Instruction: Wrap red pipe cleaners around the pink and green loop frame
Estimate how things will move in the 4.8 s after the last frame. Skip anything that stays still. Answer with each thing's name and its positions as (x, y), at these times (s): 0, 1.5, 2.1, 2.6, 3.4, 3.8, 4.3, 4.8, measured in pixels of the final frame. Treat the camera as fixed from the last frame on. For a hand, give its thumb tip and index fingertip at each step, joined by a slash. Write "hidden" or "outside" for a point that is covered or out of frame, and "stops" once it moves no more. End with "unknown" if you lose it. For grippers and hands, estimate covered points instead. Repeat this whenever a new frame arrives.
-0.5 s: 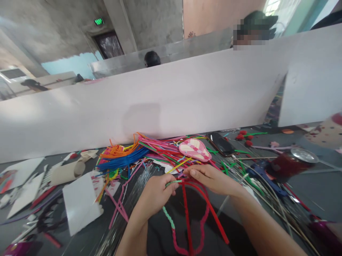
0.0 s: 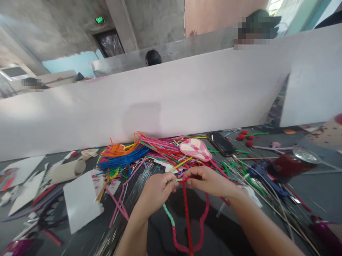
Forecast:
pink and green pipe cleaner loop frame: (186, 213) (183, 206) (178, 214) (177, 215) (175, 212) stops
red pipe cleaner: (193, 181) (171, 178) (182, 179) (182, 179) (180, 177) (178, 177) stops
left hand: (177, 181)/(176, 190) (156, 176)/(156, 164) (177, 177)/(179, 180) (178, 179)/(179, 182) (174, 176)/(175, 179) (173, 182)/(172, 173) (167, 180)/(170, 180) (168, 180)/(172, 182)
right hand: (188, 183)/(184, 185) (190, 175)/(184, 175) (188, 178)/(181, 180) (188, 179)/(182, 183) (185, 178)/(182, 181) (186, 182)/(186, 185) (186, 182)/(186, 184) (187, 181)/(182, 181)

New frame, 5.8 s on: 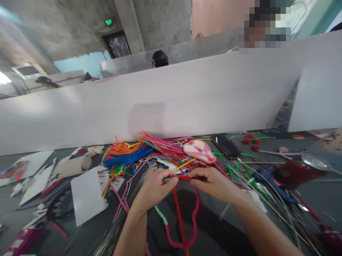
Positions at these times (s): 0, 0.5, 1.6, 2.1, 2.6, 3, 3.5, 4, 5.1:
pink and green pipe cleaner loop frame: (178, 211) (179, 211) (179, 210) (177, 215) (176, 215) (175, 214) (172, 214) stops
red pipe cleaner: (182, 177) (182, 177) (182, 177) (182, 180) (182, 180) (181, 179) (179, 179) (181, 183) (183, 188)
right hand: (191, 182)/(187, 182) (192, 181)/(182, 178) (188, 179)/(190, 181) (184, 182)/(186, 184) (187, 181)/(184, 183) (187, 183)/(184, 184) (186, 175)/(182, 175) (184, 182)/(177, 172) (187, 190)/(174, 173)

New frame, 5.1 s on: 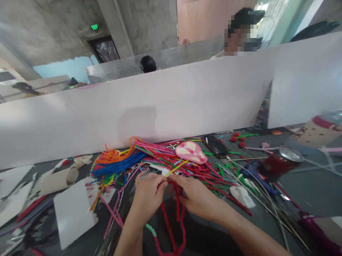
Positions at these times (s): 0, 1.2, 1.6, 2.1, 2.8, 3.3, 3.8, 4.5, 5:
pink and green pipe cleaner loop frame: (167, 219) (168, 220) (170, 222) (171, 219) (172, 215) (173, 213) (173, 213) (181, 214) (180, 217)
red pipe cleaner: (176, 193) (174, 185) (173, 184) (162, 187) (167, 183) (167, 182) (168, 182) (174, 180) (173, 184)
left hand: (165, 182)/(168, 186) (167, 183)/(170, 187) (169, 183)/(173, 189) (163, 192)/(164, 183) (163, 186)/(168, 185) (164, 185)/(167, 183) (164, 186)/(167, 183) (172, 185)/(176, 182) (170, 185)/(178, 181)
right hand: (180, 195)/(166, 178) (188, 195)/(172, 176) (175, 183)/(177, 192) (178, 180)/(182, 190) (180, 181)/(182, 190) (181, 180)/(181, 187) (181, 181)/(181, 187) (182, 181)/(178, 183) (182, 183)/(179, 187)

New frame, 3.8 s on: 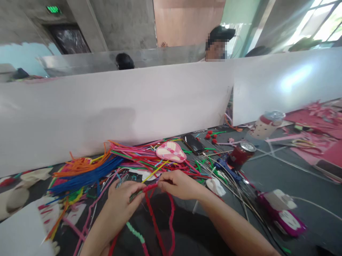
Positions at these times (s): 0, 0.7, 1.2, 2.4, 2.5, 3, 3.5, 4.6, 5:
pink and green pipe cleaner loop frame: (153, 220) (161, 219) (161, 222) (159, 218) (159, 220) (160, 224) stops
red pipe cleaner: (147, 188) (154, 184) (153, 188) (155, 185) (155, 187) (153, 189) stops
left hand: (143, 193)/(146, 189) (152, 189)/(156, 186) (150, 190)/(159, 185) (153, 187)/(157, 187) (153, 187)/(157, 186) (152, 193)/(161, 187) (152, 193)/(161, 187) (151, 194)/(157, 195) (156, 193)/(157, 192)

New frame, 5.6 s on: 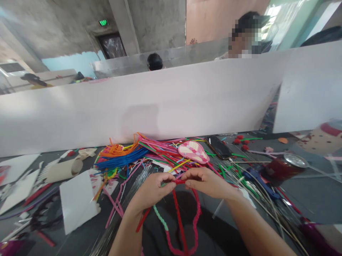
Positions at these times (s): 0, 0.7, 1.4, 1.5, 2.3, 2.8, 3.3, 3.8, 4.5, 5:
pink and green pipe cleaner loop frame: (178, 215) (177, 217) (177, 218) (177, 219) (183, 200) (177, 173) (155, 190) (145, 209) (150, 190) (154, 169)
red pipe cleaner: (176, 181) (178, 184) (178, 184) (178, 185) (184, 170) (187, 188) (163, 217) outside (131, 235) (138, 192)
left hand: (175, 183)/(179, 184) (175, 184)/(177, 187) (177, 186)/(180, 185) (179, 186)/(182, 184) (167, 171)/(169, 165) (190, 193)/(191, 189) (155, 207)/(158, 213) (123, 245)/(129, 245) (116, 200)/(123, 201) (130, 181)/(132, 178)
right hand: (185, 183)/(180, 182) (188, 186)/(194, 191) (190, 185)/(196, 191) (189, 185)/(195, 192) (196, 174)/(198, 183) (193, 196)/(192, 198) (172, 218)/(169, 210) (184, 206)/(175, 203) (176, 192)/(176, 194) (177, 178)/(178, 180)

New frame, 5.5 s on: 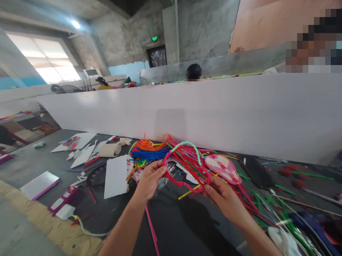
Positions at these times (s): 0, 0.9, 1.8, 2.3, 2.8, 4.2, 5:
pink and green pipe cleaner loop frame: (185, 168) (184, 179) (181, 186) (197, 209) (198, 209) (197, 209) (209, 213)
red pipe cleaner: (169, 176) (168, 157) (162, 178) (179, 188) (179, 190) (182, 188) (200, 182)
left hand: (167, 167)/(166, 167) (171, 159)/(171, 157) (178, 164)/(177, 165) (200, 181)/(200, 184) (199, 183)/(200, 185) (204, 181)/(206, 184) (203, 185)/(210, 184)
right hand: (205, 184)/(205, 189) (201, 202)/(203, 204) (213, 196)/(206, 194) (211, 187)/(203, 180) (211, 188)/(202, 183) (211, 187)/(206, 180) (213, 185)/(207, 178)

